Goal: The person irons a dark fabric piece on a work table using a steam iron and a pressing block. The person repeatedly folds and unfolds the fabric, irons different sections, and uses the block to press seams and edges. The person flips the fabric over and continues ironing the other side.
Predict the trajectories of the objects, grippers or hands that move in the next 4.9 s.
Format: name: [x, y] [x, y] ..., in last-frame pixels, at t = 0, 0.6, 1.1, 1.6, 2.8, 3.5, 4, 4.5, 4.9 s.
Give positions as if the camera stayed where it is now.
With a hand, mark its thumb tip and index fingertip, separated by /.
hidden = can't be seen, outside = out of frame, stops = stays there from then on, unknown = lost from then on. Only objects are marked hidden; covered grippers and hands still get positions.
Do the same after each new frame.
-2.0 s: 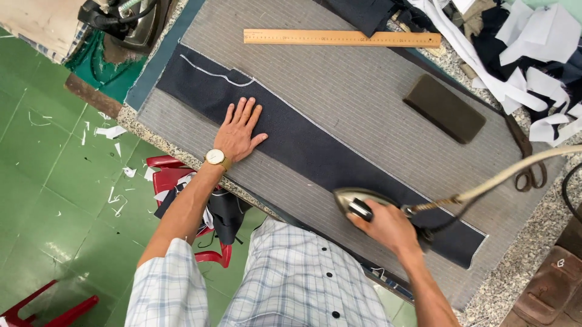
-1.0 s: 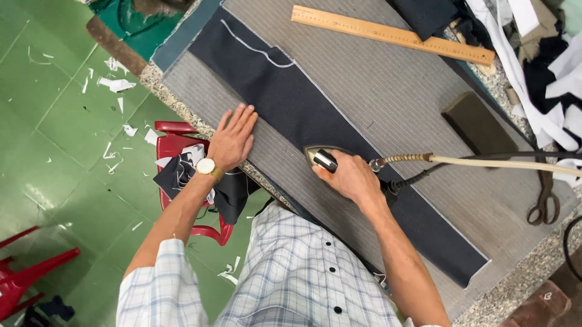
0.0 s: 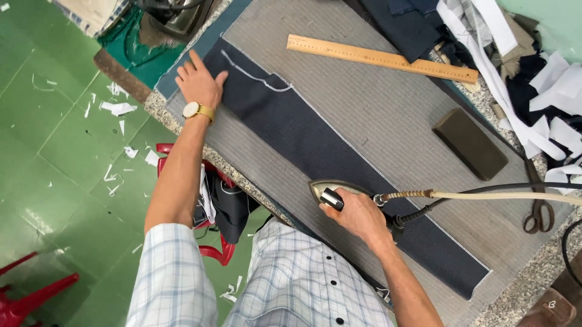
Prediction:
steam iron with black handle and hose: [350, 203] [343, 193] [336, 185] [336, 190] [317, 186] [295, 152] [292, 144] [303, 164] [305, 165]
left hand: [227, 71]/[191, 51] [241, 65]/[245, 50] [229, 51]/[237, 40] [248, 150]/[253, 130] [251, 141]/[254, 118] [245, 134]/[253, 113] [220, 88]/[203, 83] [220, 75]/[214, 89] [246, 125]/[252, 108]
right hand: [322, 207]/[337, 199] [313, 195]/[329, 185] [307, 186]/[325, 175] [313, 195]/[324, 190] [294, 193]/[305, 183] [269, 154]/[281, 143] [262, 142]/[279, 134] [274, 164]/[293, 158] [281, 169]/[291, 163]

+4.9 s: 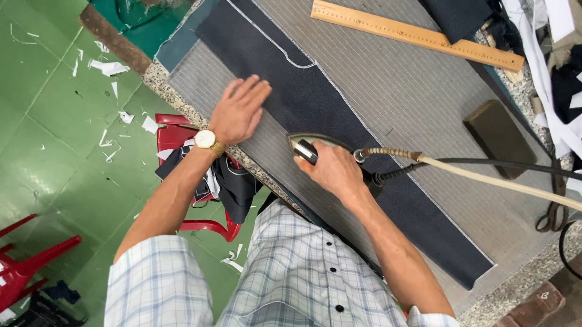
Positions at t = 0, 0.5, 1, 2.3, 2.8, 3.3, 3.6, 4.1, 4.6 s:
steam iron with black handle and hose: [327, 158] [323, 152] [316, 146] [278, 134] [310, 138] [339, 163] [400, 211] [413, 228] [400, 221]
dark rectangular pressing block: [500, 139] [500, 139] [500, 139] [515, 145] [419, 57] [285, 108] [324, 156] [336, 163] [340, 167]
left hand: [262, 108]/[270, 88] [263, 101]/[275, 78] [261, 118]/[273, 97] [472, 150]/[522, 120] [378, 83]/[395, 37] [250, 122]/[271, 80] [289, 157]/[323, 128] [301, 163]/[335, 136] [306, 164]/[340, 139]
right hand: [302, 162]/[311, 155] [296, 155]/[305, 146] [287, 147]/[304, 136] [254, 125]/[244, 133] [273, 134]/[282, 130] [306, 157]/[314, 156] [366, 213]/[370, 206] [384, 225]/[390, 218] [371, 218]/[379, 218]

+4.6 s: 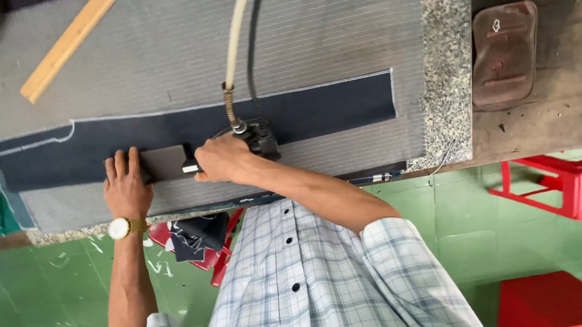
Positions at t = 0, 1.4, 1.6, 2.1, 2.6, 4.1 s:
steam iron with black handle and hose: [236, 149] [291, 140] [303, 137] [298, 133] [304, 133] [219, 150]
dark rectangular pressing block: [156, 165] [158, 167] [158, 167] [158, 167] [158, 167] [145, 170]
left hand: [150, 186]/[132, 149] [282, 193]/[285, 185] [290, 193]/[291, 187] [428, 182]/[440, 156] [388, 220]/[396, 207] [157, 195]/[135, 161]
right hand: [195, 179]/[213, 167] [257, 168]/[265, 158] [272, 170]/[283, 160] [263, 169]/[268, 152] [267, 168]/[280, 153] [188, 183]/[203, 171]

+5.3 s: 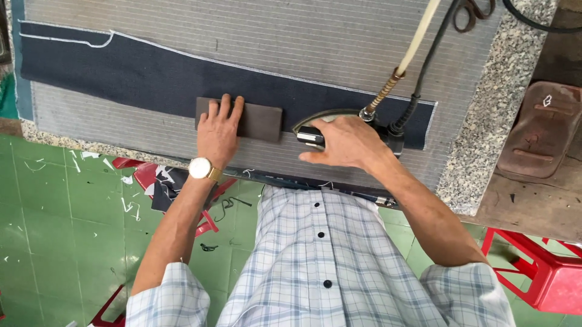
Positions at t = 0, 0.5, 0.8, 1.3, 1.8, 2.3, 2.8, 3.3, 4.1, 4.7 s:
steam iron with black handle and hose: [347, 133] [355, 134] [352, 135] [386, 140] [419, 135] [438, 134] [444, 132] [449, 130] [461, 118] [446, 115]
dark rectangular pressing block: [239, 119] [234, 118] [236, 116] [235, 117] [235, 118] [233, 117] [255, 124] [324, 145] [361, 150] [399, 156]
left hand: [233, 139]/[239, 100] [235, 140]/[237, 100] [236, 140]/[240, 98] [236, 140]/[240, 99] [236, 140]/[240, 99] [236, 139]/[240, 99] [255, 144]/[262, 106] [321, 162]/[334, 129] [359, 165]/[370, 154] [220, 141]/[207, 129]
right hand: [301, 158]/[314, 134] [307, 147]/[319, 138] [307, 149]/[318, 141] [341, 162]/[351, 154] [378, 161]/[379, 144] [395, 155]/[400, 137] [401, 149]/[407, 130] [404, 146]/[410, 125] [416, 129]/[422, 110] [416, 127]/[426, 100]

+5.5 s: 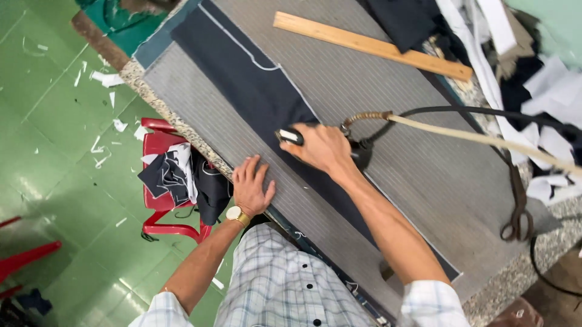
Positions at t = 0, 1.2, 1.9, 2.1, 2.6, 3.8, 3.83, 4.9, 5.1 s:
steam iron with black handle and hose: [323, 145] [445, 243] [409, 219] [349, 175] [288, 98] [412, 235] [409, 233] [339, 180] [384, 214]
right hand: [286, 147]/[293, 131] [410, 239]/[422, 236] [379, 223]/[389, 207] [311, 181]/[323, 166] [244, 76]/[272, 62] [395, 233]/[407, 231] [390, 231]/[401, 226] [299, 170]/[313, 169] [342, 212]/[352, 208]

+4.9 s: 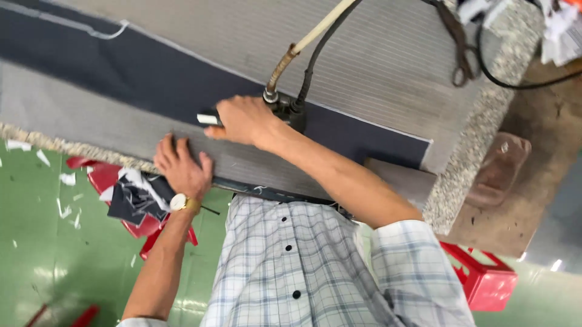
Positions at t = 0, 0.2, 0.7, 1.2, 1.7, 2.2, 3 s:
steam iron with black handle and hose: [257, 116] [320, 126] [454, 142] [489, 170] [522, 176] [544, 179] [544, 179]
dark rectangular pressing block: [402, 183] [402, 183] [402, 183] [402, 183] [402, 183] [403, 176] [374, 73]
left hand: [203, 155]/[185, 138] [202, 153]/[186, 136] [203, 151]/[187, 135] [206, 152]/[188, 138] [227, 149]/[215, 132] [388, 198]/[397, 177] [368, 132]/[362, 127]
right hand: [206, 130]/[226, 121] [276, 148]/[288, 138] [425, 147]/[433, 143] [474, 159]/[483, 163] [532, 153]/[532, 175] [542, 160]/[559, 157] [414, 149]/[430, 137]

